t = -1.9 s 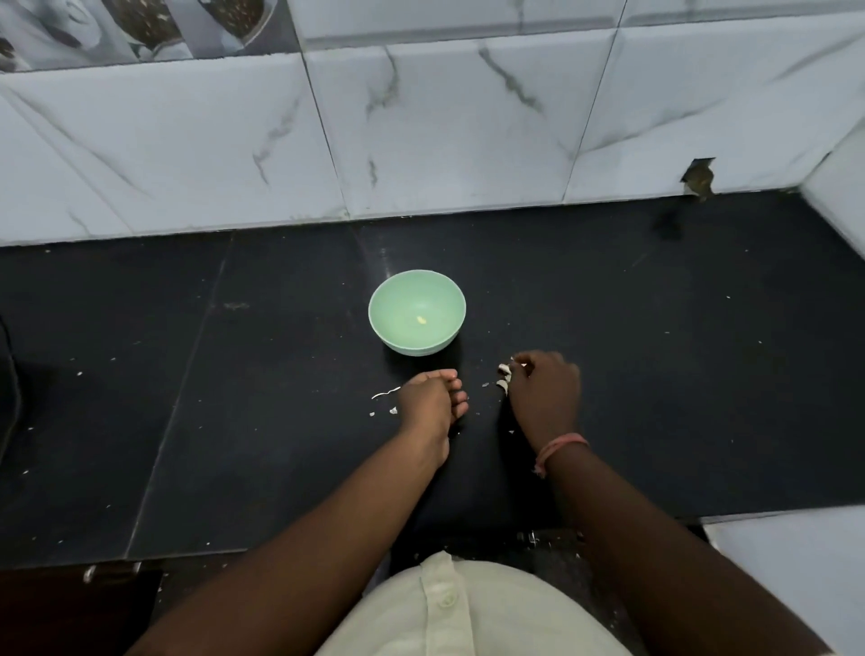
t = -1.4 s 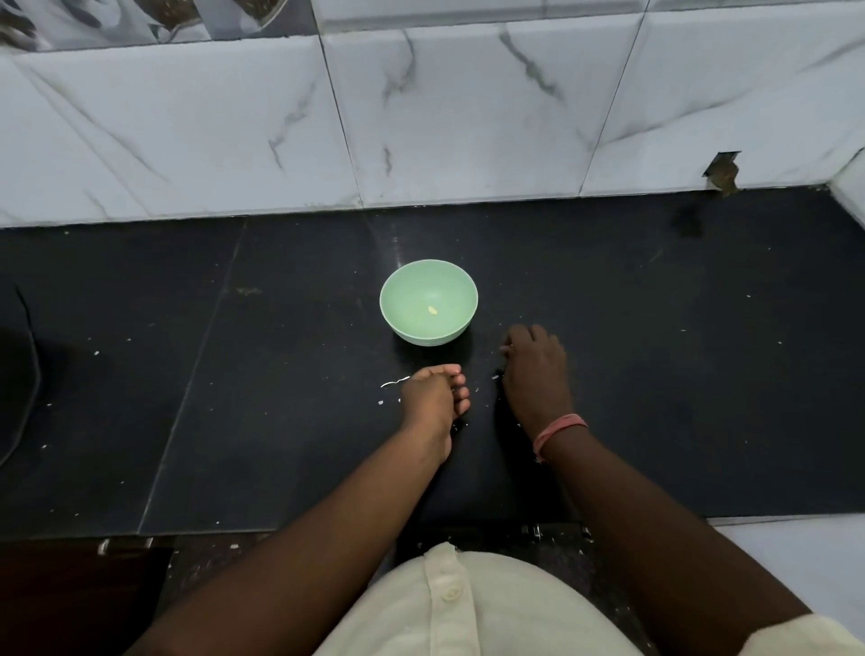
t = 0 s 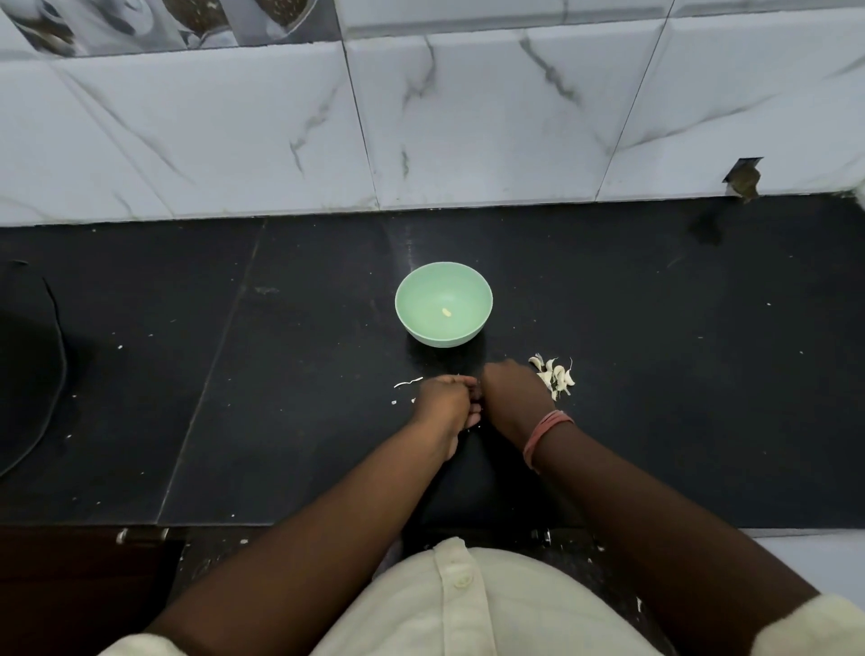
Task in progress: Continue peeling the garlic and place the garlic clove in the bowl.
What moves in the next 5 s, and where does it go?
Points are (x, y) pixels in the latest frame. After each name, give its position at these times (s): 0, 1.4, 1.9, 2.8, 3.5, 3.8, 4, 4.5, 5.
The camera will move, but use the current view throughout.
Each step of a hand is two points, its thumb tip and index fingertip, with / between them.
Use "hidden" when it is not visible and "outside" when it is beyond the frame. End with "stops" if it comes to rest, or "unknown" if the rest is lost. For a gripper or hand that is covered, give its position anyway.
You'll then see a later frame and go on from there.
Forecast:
garlic clove: hidden (471, 380) (480, 372) (459, 372) (461, 371) stops
left hand: (458, 398)/(479, 385) (465, 386)/(467, 398) (453, 394)/(460, 398) (456, 376)/(456, 372) (456, 376)/(458, 366) (451, 370)/(451, 363) (455, 373)/(458, 363) (448, 368)/(449, 358) (450, 367)/(453, 360)
right hand: (486, 385)/(489, 386) (475, 385)/(468, 384) (481, 373)/(479, 370) (473, 377)/(461, 376) (470, 372)/(461, 372) (472, 363)/(464, 353) (464, 361)/(461, 356) (470, 353)/(463, 361) (468, 358)/(460, 368)

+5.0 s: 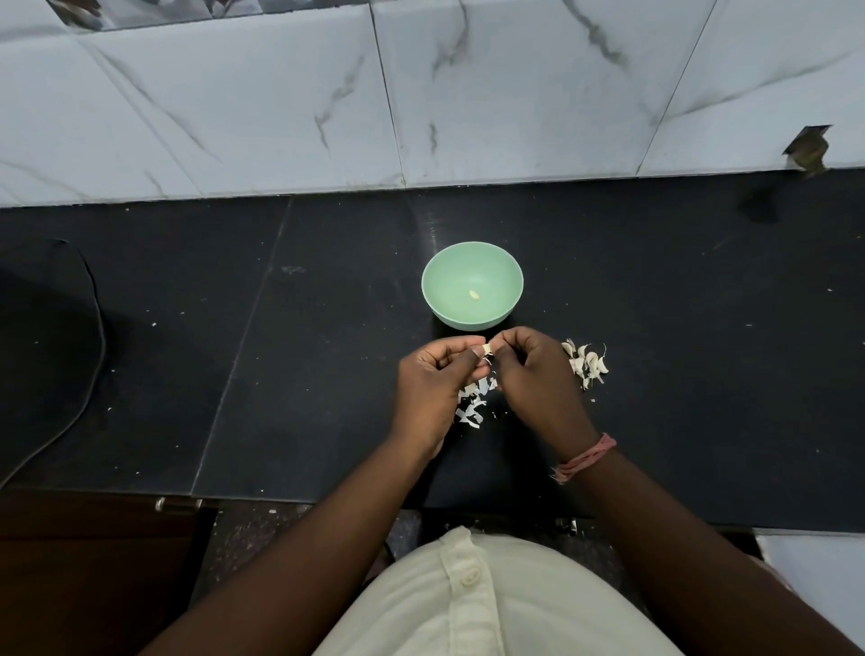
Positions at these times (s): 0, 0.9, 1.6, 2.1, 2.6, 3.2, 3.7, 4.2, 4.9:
garlic clove: (488, 349) (488, 346) (461, 352) (468, 360) (472, 365) (473, 365) (470, 373) (462, 362) (461, 367)
left hand: (479, 352)/(482, 343) (484, 358)/(484, 342) (454, 355)/(461, 346) (458, 359)/(462, 356) (466, 360)/(476, 363) (462, 361)/(472, 364) (459, 366)/(470, 373) (453, 369)/(458, 355) (452, 369)/(449, 354)
right hand: (497, 342)/(489, 352) (494, 345)/(476, 355) (500, 363)/(487, 341) (478, 360)/(471, 359) (483, 374)/(475, 369) (492, 364)/(485, 377) (481, 380)/(471, 378) (479, 368)/(470, 367) (469, 372)/(462, 369)

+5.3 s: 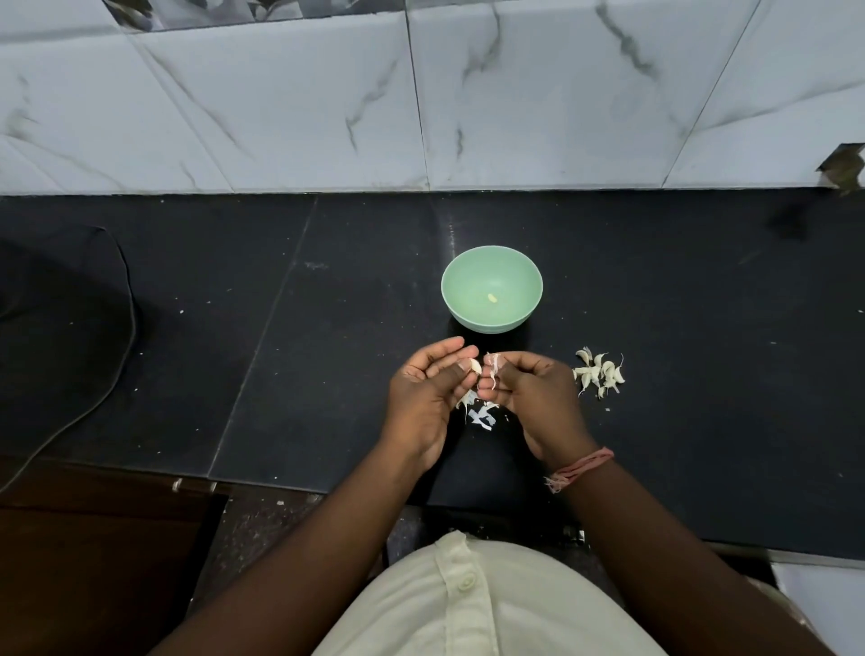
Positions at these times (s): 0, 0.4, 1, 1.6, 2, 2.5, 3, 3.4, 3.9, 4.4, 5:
garlic clove: (474, 365) (468, 371) (476, 372) (473, 366) (490, 367) (490, 367) (494, 359) (494, 363) (482, 352) (488, 345) (484, 334)
left hand: (468, 364)/(463, 344) (460, 370)/(453, 353) (469, 371)/(468, 361) (461, 368)/(462, 355) (456, 381)/(463, 363) (457, 376)/(460, 370) (465, 369)/(465, 359) (471, 366)/(470, 348) (476, 358)/(459, 336) (483, 348)/(467, 320) (477, 339)/(463, 314)
right hand: (497, 363)/(486, 364) (489, 368)/(484, 352) (485, 374)/(478, 373) (476, 374)/(477, 357) (493, 371)/(490, 362) (493, 370)/(496, 357) (500, 364)/(491, 354) (493, 370)/(509, 327) (483, 366)/(524, 308) (499, 349)/(505, 334) (494, 339)/(501, 325)

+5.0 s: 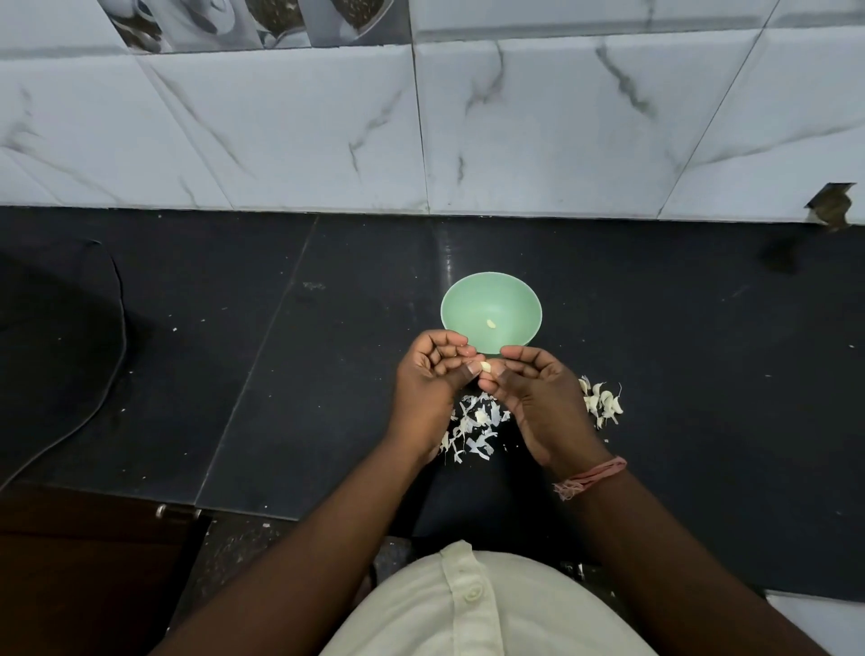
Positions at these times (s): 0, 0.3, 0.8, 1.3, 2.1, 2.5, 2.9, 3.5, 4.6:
garlic clove: (485, 365) (485, 358) (509, 336) (504, 338) (495, 341) stops
garlic clove: hidden hidden hidden hidden hidden (620, 404) (577, 402) (528, 412) (523, 413)
left hand: (478, 368)/(464, 343) (483, 369)/(465, 337) (444, 358)/(447, 334) (473, 356)/(482, 342) (555, 411)/(560, 399) (548, 412)/(557, 403) (534, 415)/(538, 404) (504, 416)/(515, 401) (504, 418)/(518, 407)
right hand: (494, 369)/(501, 354) (490, 366)/(506, 346) (514, 342)/(524, 310) (532, 346)/(521, 324) (623, 404)/(617, 400) (627, 419)/(620, 412) (578, 407)/(574, 398) (539, 424)/(536, 436) (537, 414)/(527, 418)

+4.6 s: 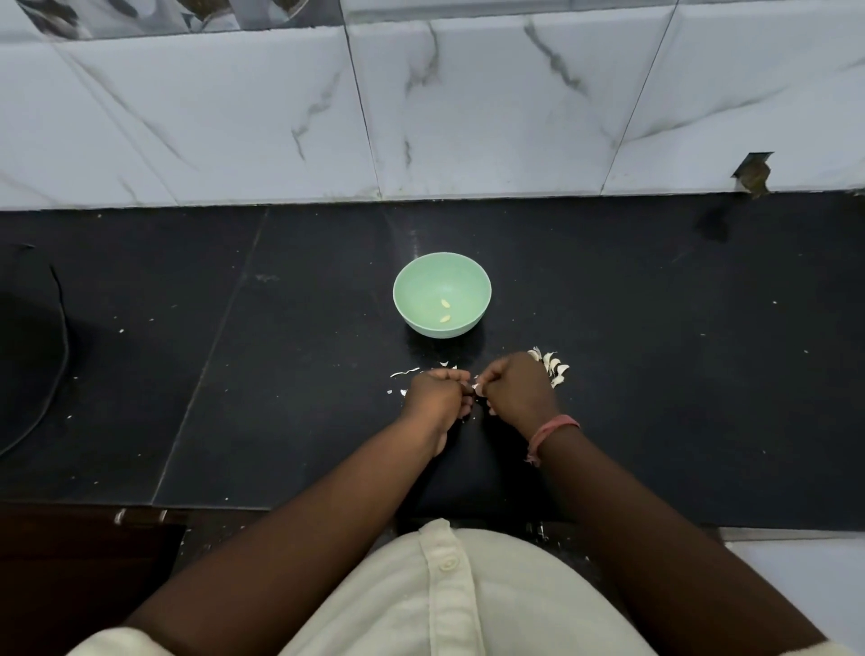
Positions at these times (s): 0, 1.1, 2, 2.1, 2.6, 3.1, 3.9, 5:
garlic clove: (477, 385) (474, 377) (461, 371) (461, 371) (453, 364) (442, 361) (444, 366) (425, 355)
left hand: (459, 392)/(472, 380) (468, 384)/(475, 394) (462, 377)/(458, 374) (461, 379)/(458, 374) (457, 377)/(460, 365) (445, 373)/(446, 362) (442, 377)/(447, 361) (427, 364)/(428, 348)
right hand: (490, 386)/(482, 391) (483, 383)/(473, 386) (473, 378)/(464, 368) (471, 376)/(464, 365) (466, 368)/(454, 361) (465, 372)/(455, 364) (456, 367)/(445, 373) (462, 367)/(456, 371)

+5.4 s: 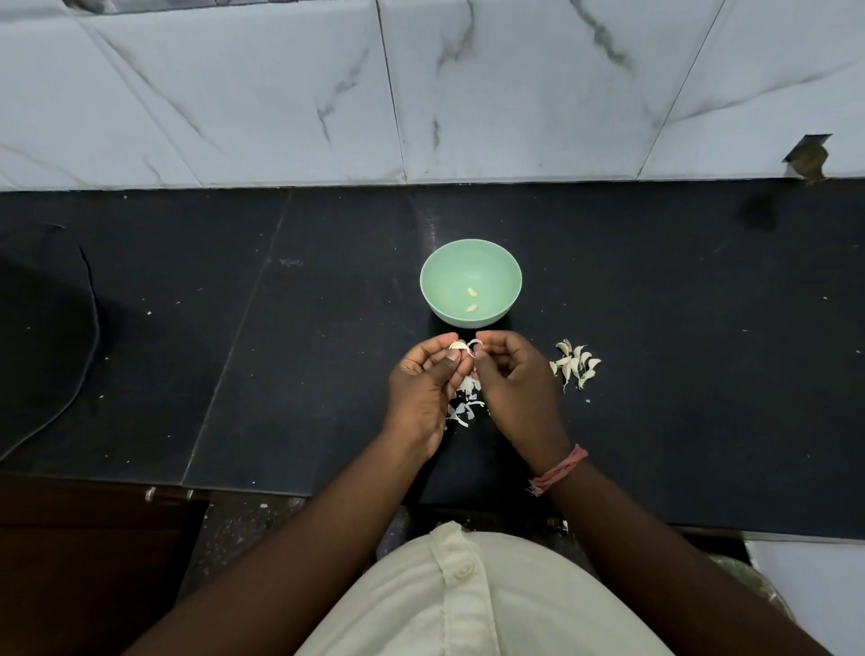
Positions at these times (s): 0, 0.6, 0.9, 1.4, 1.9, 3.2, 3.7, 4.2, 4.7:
garlic clove: (459, 346) (472, 348) (478, 355) (479, 361) (478, 360) (470, 375) (474, 363) (482, 356) (482, 372)
left hand: (458, 356)/(458, 340) (469, 357)/(472, 348) (468, 362)/(474, 357) (473, 366)/(478, 361) (471, 366)/(475, 365) (472, 367)/(475, 375) (471, 370)/(476, 367) (473, 365)/(478, 356) (472, 367)/(483, 366)
right hand: (482, 357)/(476, 340) (484, 351)/(477, 350) (488, 357)/(480, 361) (494, 359)/(485, 363) (496, 359)/(483, 364) (490, 382)/(470, 372) (489, 370)/(478, 363) (487, 359)/(486, 349) (496, 370)/(487, 377)

